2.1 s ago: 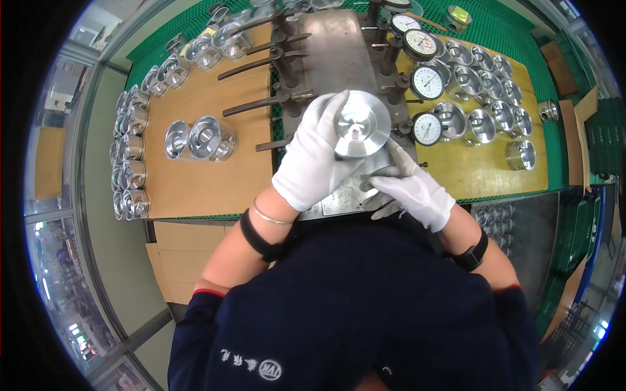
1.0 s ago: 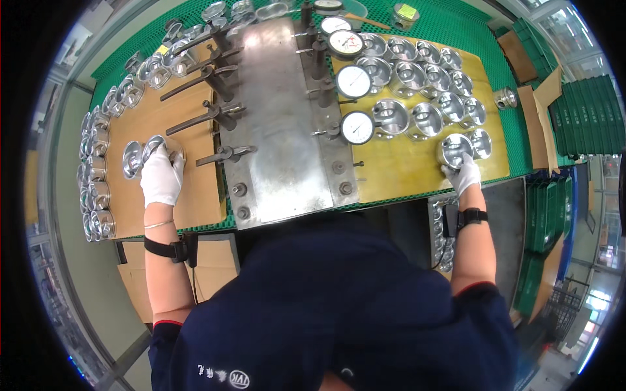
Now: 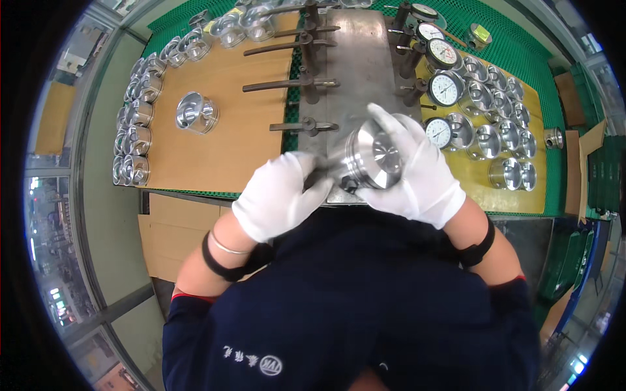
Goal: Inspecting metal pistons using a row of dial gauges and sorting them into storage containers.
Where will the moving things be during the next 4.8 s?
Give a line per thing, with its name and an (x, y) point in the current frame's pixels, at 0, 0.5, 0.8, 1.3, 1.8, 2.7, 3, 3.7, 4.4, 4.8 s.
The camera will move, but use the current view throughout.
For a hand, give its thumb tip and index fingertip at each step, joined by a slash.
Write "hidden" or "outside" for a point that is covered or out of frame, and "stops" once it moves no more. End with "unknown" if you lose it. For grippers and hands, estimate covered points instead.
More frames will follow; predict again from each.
aluminium piston: (367, 156) (373, 135) (378, 120) (377, 118) (415, 178) (482, 163) (488, 163) stops
aluminium piston: (197, 112) (197, 112) (197, 112) (197, 112) (197, 112) (199, 113) (212, 154) (368, 158) (377, 123) (375, 119)
left hand: (328, 186)/(331, 154) (367, 166)/(368, 104) (372, 153)/(376, 89) (371, 150)/(372, 87) (379, 175)/(383, 134) (209, 115)/(193, 103) (217, 145)/(206, 141) (328, 178)/(330, 139) (376, 156)/(374, 92) (376, 151)/(371, 86)
right hand: (366, 188)/(375, 105) (387, 187)/(396, 145) (383, 182)/(395, 145) (380, 179)/(395, 143) (417, 187)/(421, 139) (489, 160)/(482, 159) (497, 171)/(496, 166) (372, 183)/(363, 114) (383, 181)/(395, 143) (382, 176)/(396, 139)

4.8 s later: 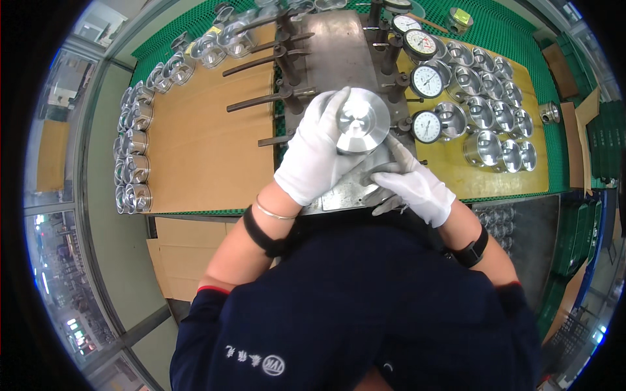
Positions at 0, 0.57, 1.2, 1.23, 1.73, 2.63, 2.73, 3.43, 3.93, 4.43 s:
aluminium piston: (483, 149) (483, 149) (483, 149) (483, 149) (486, 151) (490, 155) (495, 157) hidden hidden hidden
aluminium piston: (359, 121) (417, 184) (447, 163) (445, 158) (447, 147) (459, 177) (460, 179) hidden hidden hidden
bunch of four pistons: hidden hidden hidden hidden hidden (466, 148) (471, 150) (515, 306) (444, 361) (457, 355)
bunch of four pistons: hidden hidden hidden hidden hidden (518, 138) (518, 138) (517, 141) (503, 135) (495, 137)
left hand: (366, 153)/(350, 88) (409, 207)/(420, 158) (355, 368)/(363, 343) (345, 343)/(350, 320) (281, 216)/(294, 198) (340, 233)/(355, 224) (360, 227)/(373, 220) (505, 149)/(525, 130) (494, 133)/(517, 120) (491, 140)/(499, 126)
right hand: (374, 177)/(386, 137) (430, 191)/(432, 123) (444, 166)/(445, 159) (441, 165)/(443, 158) (461, 140)/(471, 109) (461, 170)/(452, 142) (460, 175)/(457, 146) (504, 313)/(521, 301) (445, 362)/(448, 361) (457, 359)/(455, 359)

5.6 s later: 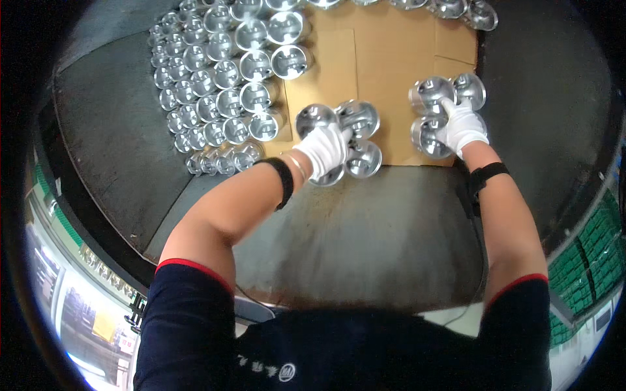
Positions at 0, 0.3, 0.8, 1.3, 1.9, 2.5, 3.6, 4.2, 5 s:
bunch of four pistons: (447, 114) (434, 113) (429, 111) (429, 111) (429, 111) (434, 114) (386, 42) (380, 37) (380, 37)
bunch of four pistons: (338, 140) (340, 123) (336, 121) (323, 112) hidden hidden hidden hidden hidden
left hand: (332, 156)/(343, 151) (339, 143)/(345, 138) (316, 127)/(319, 115) (301, 117)/(306, 103) (330, 121)/(336, 93) (422, 125)/(426, 108) (365, 45)/(371, 29) (307, 218)/(306, 181) (200, 313)/(186, 296)
right hand: (439, 134)/(442, 104) (427, 131)/(431, 107) (365, 135)/(360, 120) (355, 116)/(357, 100) (337, 51)/(340, 33) (449, 136)/(453, 112) (413, 51)/(410, 38) (433, 161)/(428, 133) (409, 301)/(429, 279)

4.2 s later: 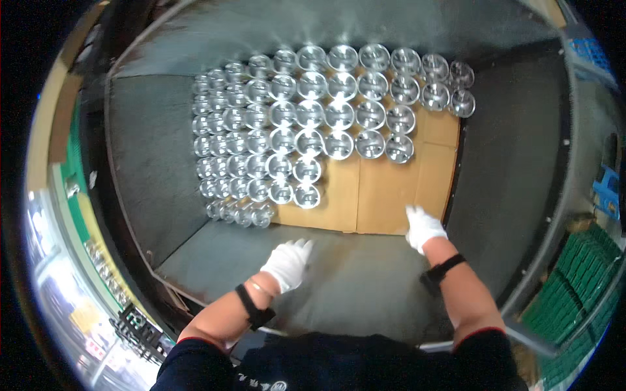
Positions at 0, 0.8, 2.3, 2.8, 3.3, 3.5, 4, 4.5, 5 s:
bunch of four pistons: hidden (108, 327) (107, 289) (109, 285) (122, 286) (123, 285) (127, 287) (152, 340) (313, 244)
bunch of four pistons: hidden (97, 257) (97, 257) (103, 253) (111, 256) (105, 259) (157, 332) (424, 354) (445, 243)
left hand: (309, 266)/(311, 238) (201, 329)/(192, 312) (118, 275)/(117, 273) (120, 277)/(118, 273) (132, 282)/(124, 275) (130, 278)/(122, 273) (124, 279)/(120, 272) (153, 336)/(140, 304) (330, 263)/(329, 229)
right hand: (413, 228)/(410, 206) (385, 338)/(403, 320) (97, 267)/(89, 257) (108, 270)/(104, 255) (116, 267)/(114, 262) (110, 270)/(107, 264) (170, 343)/(157, 322) (409, 358)/(443, 327) (434, 254)/(447, 224)

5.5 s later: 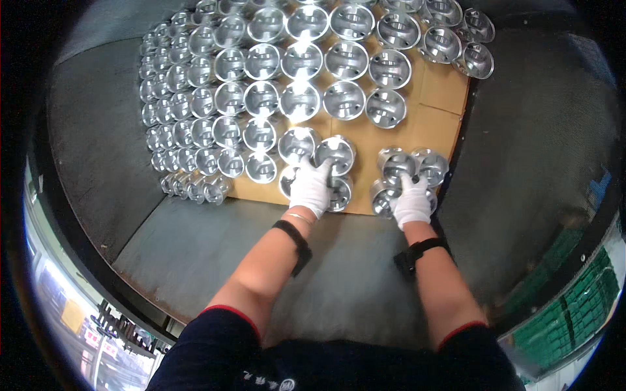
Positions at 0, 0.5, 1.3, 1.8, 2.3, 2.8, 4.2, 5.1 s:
pair of pistons: (475, 43) (475, 43) (446, 104) (437, 100) stops
pair of pistons: (441, 27) (441, 27) (441, 27) (441, 27) (457, 35) stops
pair of pistons: (399, 18) (399, 18) (399, 18) (399, 18) (399, 18) (400, 14) (414, 18) (414, 18)
left hand: (331, 193)/(331, 161) (331, 167)/(337, 135) (325, 164)/(331, 138) (323, 164)/(328, 139) (326, 165)/(331, 139) (326, 164)/(331, 139) (326, 165)/(331, 140) (332, 165)/(335, 142)
right hand: (392, 201)/(400, 175) (462, 73)/(472, 53) (448, 118)/(457, 98) (449, 45)/(452, 20) (463, 40)/(463, 23) (404, 27)/(402, 3) (416, 104)/(420, 86) (369, 104)/(376, 75)

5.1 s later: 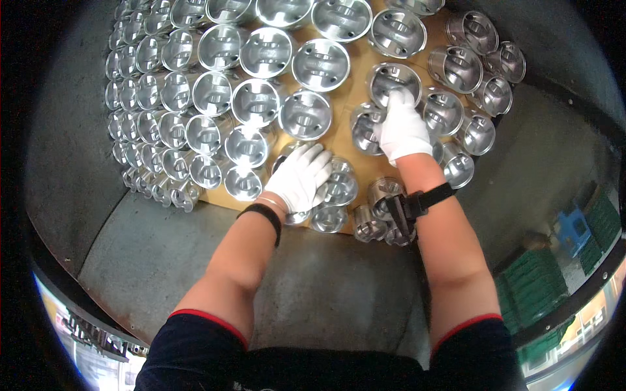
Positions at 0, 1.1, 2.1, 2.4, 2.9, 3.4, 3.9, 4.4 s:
bunch of four pistons: (386, 213) (386, 213) (386, 213) (386, 213) (386, 213) (386, 213) (396, 206) (410, 197)
left hand: (322, 187)/(330, 162) (322, 191)/(330, 164) (323, 190)/(331, 163) (292, 203)/(300, 174) (291, 188)/(300, 165) (342, 219)/(358, 198) (377, 212)/(386, 199) (382, 235)/(403, 213)
right hand: (377, 127)/(392, 95) (357, 3)/outside (322, 107)/(337, 79) (327, 194)/(337, 164) (334, 203)/(334, 185) (388, 220)/(399, 198) (397, 228)/(413, 209) (415, 221)/(428, 196)

